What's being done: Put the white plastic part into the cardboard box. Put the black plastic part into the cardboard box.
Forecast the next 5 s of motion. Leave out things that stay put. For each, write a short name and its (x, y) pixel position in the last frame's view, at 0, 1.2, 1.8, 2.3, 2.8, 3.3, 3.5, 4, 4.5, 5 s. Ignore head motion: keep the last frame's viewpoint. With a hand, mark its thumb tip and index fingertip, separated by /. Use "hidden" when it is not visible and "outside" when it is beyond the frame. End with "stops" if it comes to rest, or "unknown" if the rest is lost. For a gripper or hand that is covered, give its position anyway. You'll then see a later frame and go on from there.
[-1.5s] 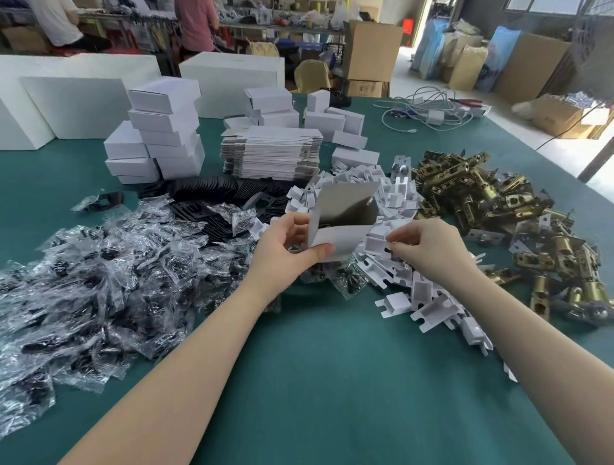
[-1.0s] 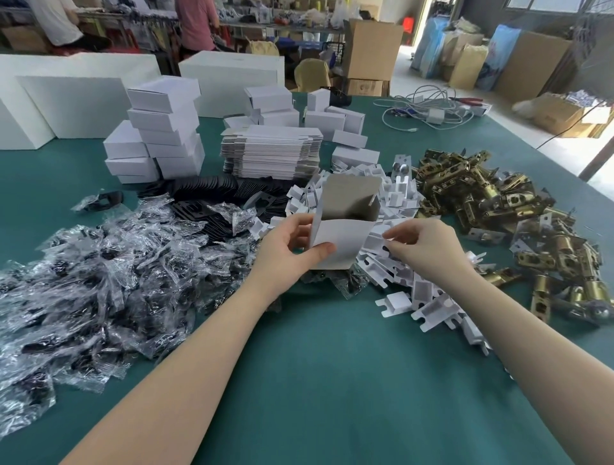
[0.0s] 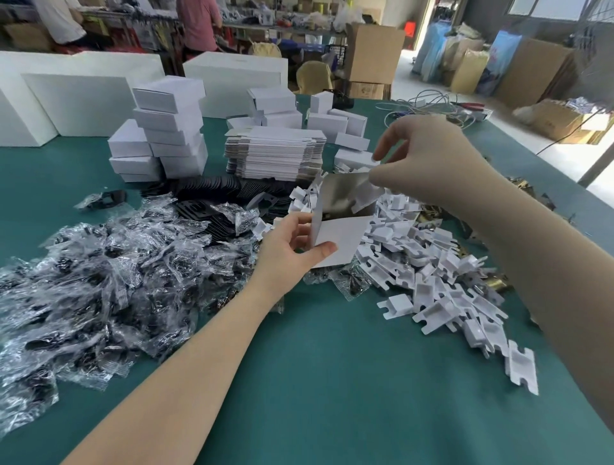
small white cardboard box: (342, 222) (325, 196) (339, 212) (342, 210) (344, 209) (344, 208) (344, 208) (344, 208) (343, 208) (345, 217)
black plastic plate: hidden hidden hidden hidden (198, 199) (199, 200) (199, 199) (204, 177) (218, 179) (226, 171)
left hand: (334, 244)/(322, 222) (313, 207)/(309, 196) (291, 198)/(293, 181) (194, 199)/(194, 193) (207, 200)/(195, 186) (201, 181)/(193, 189) (196, 181)/(196, 184) (196, 158)/(199, 154) (234, 168)/(236, 169) (251, 197)/(251, 174)
right hand: (371, 171)/(371, 160) (308, 242)/(323, 224) (316, 251)/(325, 233) (312, 251)/(326, 229) (321, 243)/(329, 228) (319, 245)/(329, 228) (320, 245)/(329, 229) (320, 245)/(329, 227) (320, 245)/(329, 227) (315, 254)/(321, 232)

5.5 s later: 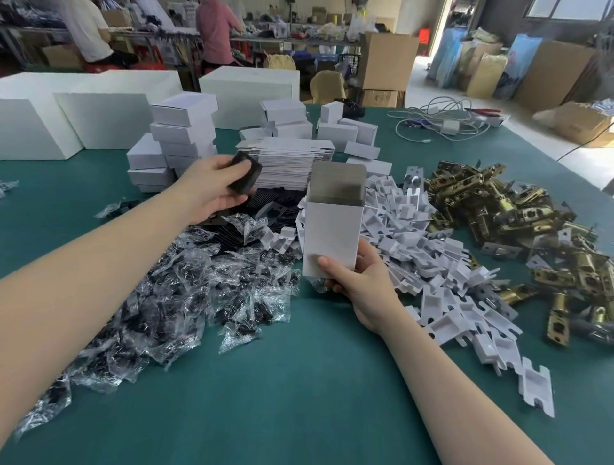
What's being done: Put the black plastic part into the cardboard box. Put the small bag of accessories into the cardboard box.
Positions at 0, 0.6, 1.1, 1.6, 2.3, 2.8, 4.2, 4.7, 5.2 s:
small white cardboard box: (334, 222) (334, 222) (334, 225) (332, 233) (334, 232) (350, 238) hidden hidden (325, 229)
black plastic plate: (245, 173) (308, 147) (326, 159) (350, 200) hidden hidden hidden hidden hidden
left hand: (249, 167)/(251, 166) (317, 150)/(327, 136) (325, 155)/(337, 124) (347, 197)/(363, 190) (353, 172)/(353, 162) (348, 263)/(344, 230) unknown
right hand: (320, 262)/(331, 239) (323, 260)/(331, 239) (319, 261)/(330, 237) (319, 261)/(330, 238) (321, 260)/(331, 241) (327, 266)/(327, 246) (275, 246)/(260, 224) unknown

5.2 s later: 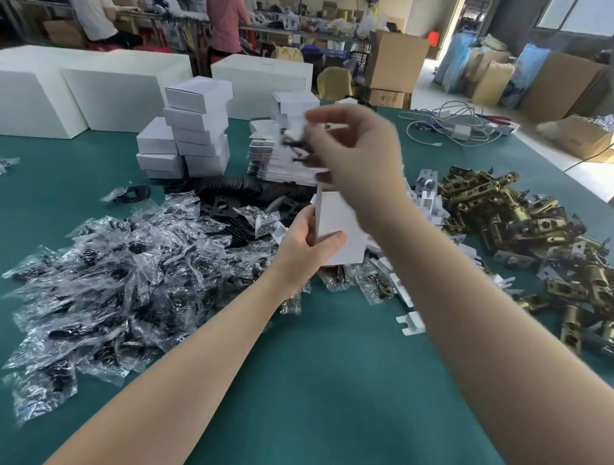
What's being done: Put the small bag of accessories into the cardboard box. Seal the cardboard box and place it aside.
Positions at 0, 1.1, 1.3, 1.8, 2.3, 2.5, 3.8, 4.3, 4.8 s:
small white cardboard box: (341, 228) (349, 221) (346, 216) (359, 219) (357, 221) (355, 224) (354, 238) stops
left hand: (346, 238)/(335, 210) (347, 245)/(340, 216) (344, 243)/(336, 213) (344, 233)/(347, 204) (337, 218)/(333, 182) (335, 215)/(335, 181) (343, 213)/(351, 207) (346, 217)/(351, 203) (344, 204)/(345, 195)
right hand: (306, 130)/(305, 121) (355, 187)/(355, 189) (359, 194)/(379, 162) (363, 238)/(370, 217) (369, 228)/(388, 194) (376, 216)/(383, 193) (375, 220)/(377, 212) (375, 225)/(374, 212) (374, 212)/(376, 200)

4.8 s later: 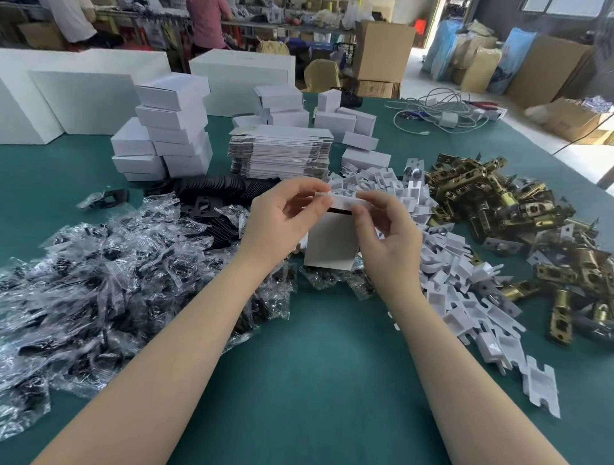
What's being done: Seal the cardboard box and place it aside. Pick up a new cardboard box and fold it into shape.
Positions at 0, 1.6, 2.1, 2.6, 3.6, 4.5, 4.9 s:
small white cardboard box: (335, 233) (340, 223) (215, 163) (104, 109) (120, 123) stops
flat white cardboard box blank: hidden hidden hidden (277, 121) (277, 121) (296, 105) (317, 200)
left hand: (325, 199)/(326, 189) (329, 244)/(326, 212) unknown
right hand: (356, 205)/(357, 192) (330, 249)/(379, 193) (322, 245)/(342, 204) (326, 243)/(332, 218) (315, 254)/(316, 228) (320, 240)/(322, 226) (356, 233)/(360, 209)

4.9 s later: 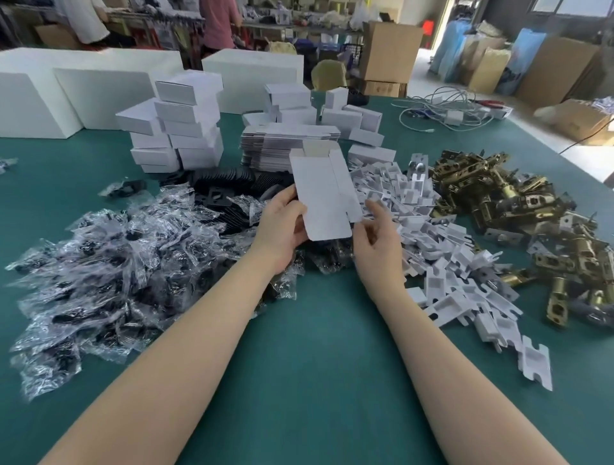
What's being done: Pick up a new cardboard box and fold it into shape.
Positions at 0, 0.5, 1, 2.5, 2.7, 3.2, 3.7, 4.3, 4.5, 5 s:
flat white cardboard box blank: (324, 190) (328, 191) (335, 201) (338, 206) (344, 208) (365, 207) (353, 199) (357, 219) (357, 216) (361, 200)
left hand: (303, 211)/(311, 186) (324, 192)/(310, 163) (348, 225)/(329, 186) (334, 223)/(324, 203) (343, 232)/(329, 197) (355, 251)/(345, 195) (328, 190)/(322, 165) (340, 204)/(339, 194) (338, 200)/(336, 185) (334, 178)/(341, 181)
right hand: (362, 222)/(366, 200) (356, 227)/(349, 201) (358, 234)/(358, 216) (351, 238)/(359, 204) (353, 242)/(370, 206) (365, 217)/(382, 195) (358, 226)/(364, 188) (371, 216)/(360, 224) (373, 211)/(361, 221) (364, 212)/(377, 178)

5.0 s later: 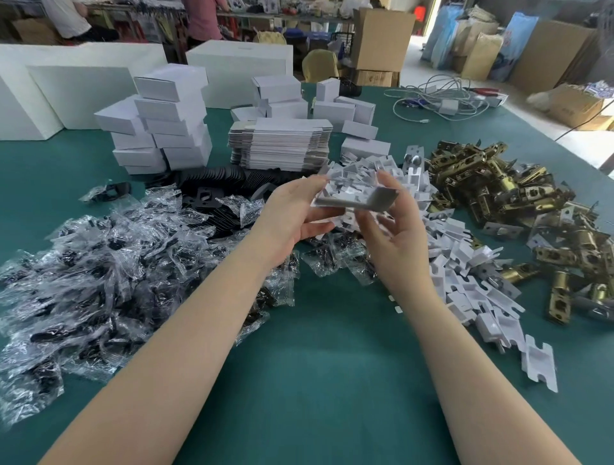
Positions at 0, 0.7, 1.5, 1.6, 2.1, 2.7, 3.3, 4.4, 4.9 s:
flat white cardboard box blank: (355, 198) (344, 251) (342, 270) (344, 274) (337, 281) (328, 285) (333, 286) (349, 260) (349, 262)
left hand: (326, 176)/(334, 179) (334, 213)/(330, 181) (332, 212)/(338, 224) (332, 210)/(321, 239) (331, 214)/(328, 185) (337, 207)/(340, 217) (333, 217)/(338, 210) (348, 183)/(347, 186) (337, 188)/(336, 190)
right hand: (358, 211)/(371, 175) (360, 213)/(372, 193) (362, 215)/(355, 225) (362, 214)/(357, 233) (363, 216)/(372, 196) (344, 226)/(354, 227) (348, 221)/(351, 217) (364, 194)/(379, 193) (358, 195)/(370, 191)

